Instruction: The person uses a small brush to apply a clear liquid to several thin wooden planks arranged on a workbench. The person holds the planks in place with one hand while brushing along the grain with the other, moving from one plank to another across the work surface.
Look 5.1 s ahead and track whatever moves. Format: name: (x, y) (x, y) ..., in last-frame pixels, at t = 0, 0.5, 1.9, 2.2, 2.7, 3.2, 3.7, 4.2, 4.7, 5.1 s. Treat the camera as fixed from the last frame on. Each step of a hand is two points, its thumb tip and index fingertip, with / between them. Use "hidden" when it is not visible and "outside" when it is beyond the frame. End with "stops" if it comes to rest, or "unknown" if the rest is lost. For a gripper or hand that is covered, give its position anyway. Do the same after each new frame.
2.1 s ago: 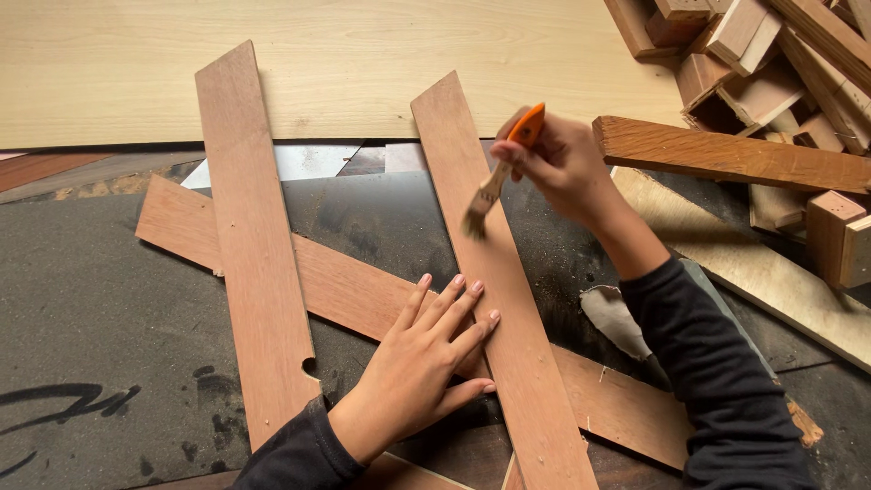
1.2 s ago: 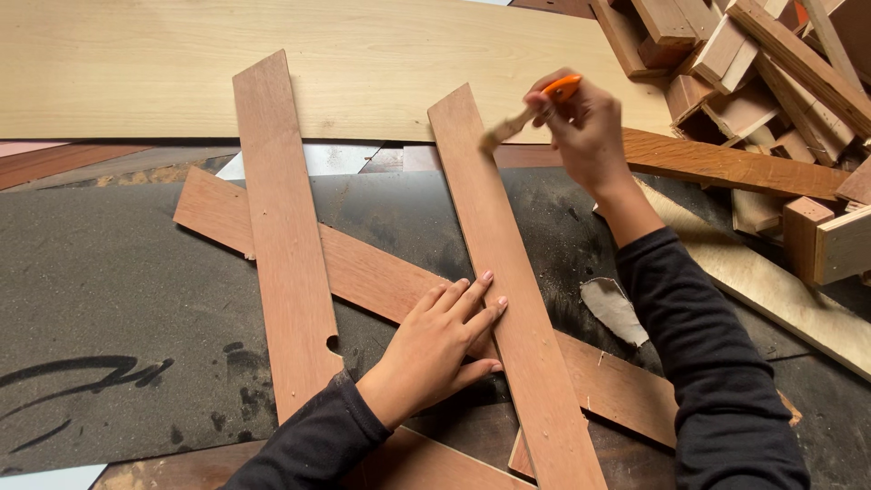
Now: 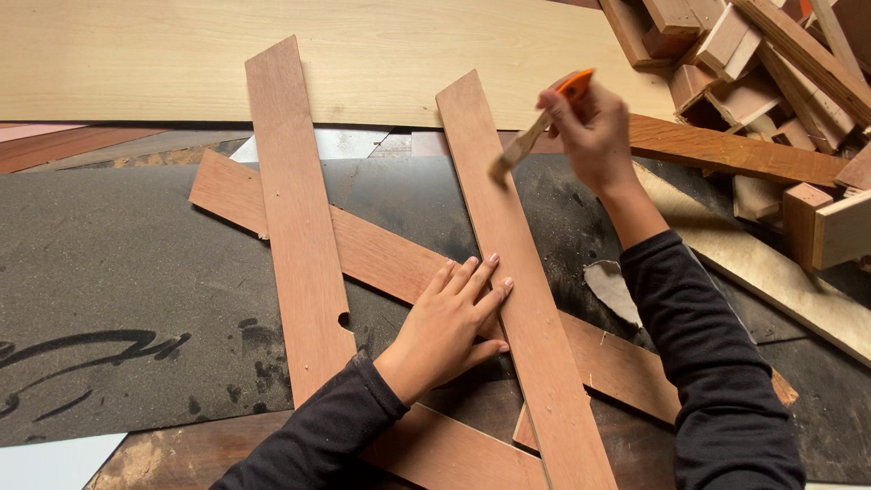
small brush with orange-tipped handle: (539, 127) (618, 236) (544, 345) (641, 327) (688, 388) (706, 346) (678, 303) stops
frame of joined thin reddish planks: (422, 275) (422, 275) (422, 275) (422, 275) (422, 275) (422, 275) (422, 275) (443, 288) (429, 292) (415, 302)
left hand: (508, 347)/(508, 277) (513, 404)/(512, 333) outside/(522, 457) outside/(522, 457) outside/(479, 434) outside/(469, 435) outside/(468, 435) outside/(407, 405) outside/(403, 412) outside/(412, 430)
right hand: (543, 94)/(542, 107) (654, 216)/(631, 216) (553, 327)/(548, 313) (659, 336)/(652, 315) (698, 411)/(701, 395) (710, 376)/(720, 354) (628, 408)/(663, 367) (527, 478)/(598, 426) (542, 467)/(600, 414) (557, 450)/(605, 390)

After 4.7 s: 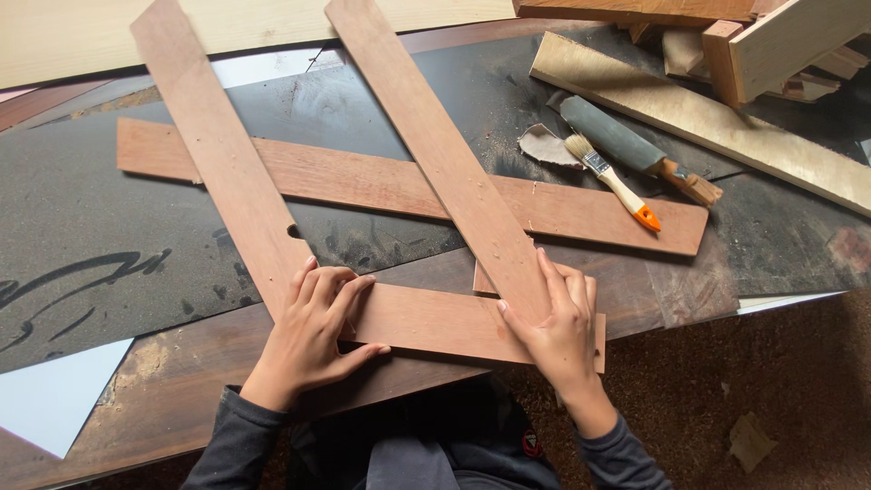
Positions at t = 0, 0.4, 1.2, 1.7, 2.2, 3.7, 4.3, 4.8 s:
small brush with orange-tipped handle: (612, 181) (612, 181) (612, 181) (612, 181) (612, 181) (612, 181) (612, 181) (581, 129)
frame of joined thin reddish planks: (381, 184) (367, 189) (361, 189) stops
left hand: (391, 350)/(365, 273) (406, 351)/(373, 282) (413, 348)/(379, 284) stops
right hand: (500, 309)/(543, 252) (510, 290)/(545, 231) (513, 280)/(541, 219) (586, 228)/(616, 183) (646, 203)/(663, 183) (669, 141)/(676, 117) (641, 151)/(655, 126) (638, 156)/(651, 130)

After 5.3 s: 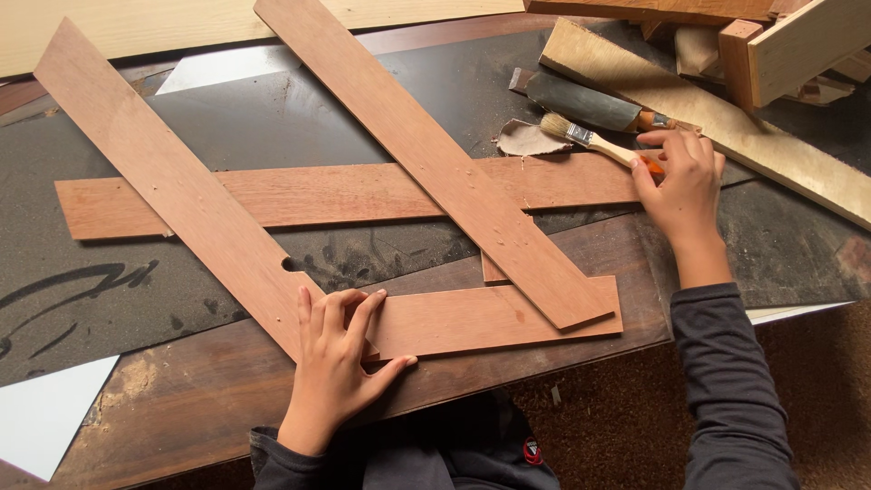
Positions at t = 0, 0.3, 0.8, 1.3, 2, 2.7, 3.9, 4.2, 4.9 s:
small brush with orange-tipped handle: (603, 146) (601, 142) (617, 134) (541, 217) (538, 135) (514, 205) (508, 194) (507, 149) (495, 155)
left hand: (414, 359)/(377, 291) (414, 359)/(377, 291) (412, 360)/(375, 292) (411, 358)/(375, 291) (411, 359)/(375, 291) (413, 359)/(375, 291) (411, 358)/(373, 291) (411, 358)/(373, 291) (430, 354)/(415, 292)
right hand: (635, 162)/(643, 148) (622, 166)/(632, 155) (654, 139)/(658, 131) (561, 201)/(553, 183) (542, 139)/(551, 127) (516, 187)/(521, 177) (510, 182)/(518, 170) (514, 148)/(524, 133) (503, 136)/(513, 124)

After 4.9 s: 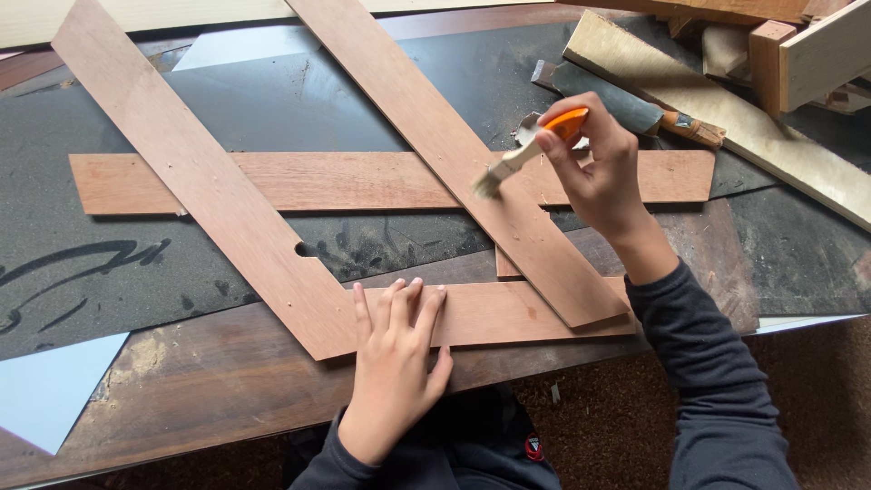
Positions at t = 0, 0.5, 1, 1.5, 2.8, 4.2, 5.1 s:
small brush with orange-tipped handle: (528, 152) (523, 167) (528, 110) (485, 176) (437, 154) (406, 130) (397, 143)
right hand: (537, 134)/(547, 122) (542, 138)/(550, 130) (535, 103)/(547, 93) (484, 158)/(495, 147) (422, 132)/(434, 126) (409, 116)/(404, 105) (394, 129)/(391, 121)

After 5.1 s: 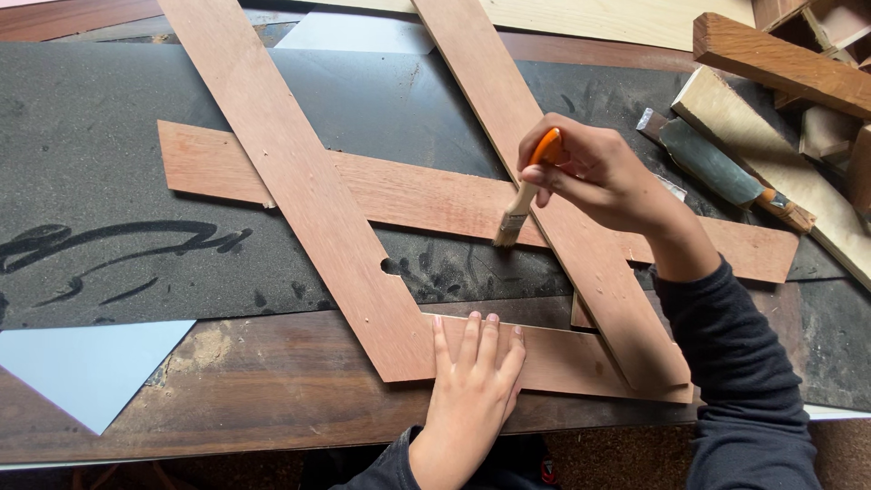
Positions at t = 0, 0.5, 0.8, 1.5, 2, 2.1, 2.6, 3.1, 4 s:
small brush with orange-tipped handle: (528, 189) (528, 145) (503, 187) (488, 203) (500, 193) (493, 186) (490, 144) (452, 136) (429, 137)
left hand: (513, 381)/(514, 327) (513, 384)/(516, 328) (512, 382)/(515, 327) (514, 380)/(513, 330) (515, 381)/(515, 328) (516, 382)/(516, 330) (520, 380)/(518, 327) (485, 362)/(458, 292) (461, 364)/(423, 288)
right hand: (530, 175)/(526, 165) (535, 129)/(532, 121) (504, 170)/(504, 163) (488, 200)/(489, 183) (500, 177)/(499, 165) (492, 172)/(492, 160) (498, 126)/(496, 121) (460, 127)/(461, 116) (432, 140)/(435, 125)

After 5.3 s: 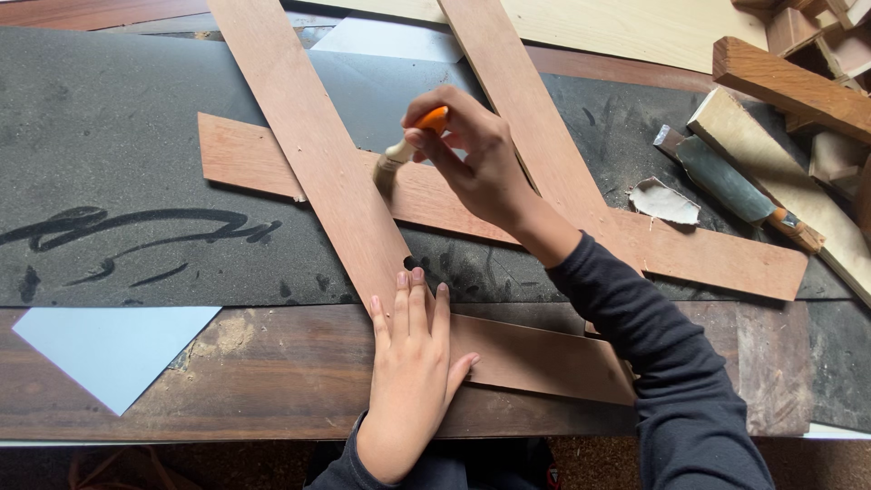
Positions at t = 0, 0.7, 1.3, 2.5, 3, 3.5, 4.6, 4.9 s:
small brush with orange-tipped handle: (407, 147) (431, 155) (391, 104) (366, 73) (358, 115) (305, 54) (326, 93) (291, 118)
left hand: (476, 356)/(437, 286) (475, 357)/(437, 287) (478, 355)/(440, 284) (461, 334)/(437, 268) (424, 302)/(383, 235) (427, 297)/(384, 234) (437, 308)/(384, 229) (438, 308)/(388, 237)
right hand: (408, 136)/(407, 122) (434, 134)/(432, 126) (401, 102)/(397, 87) (373, 48)/(375, 34) (360, 83)/(364, 81) (310, 42)/(312, 34) (332, 63)/(325, 58) (286, 99)/(284, 91)

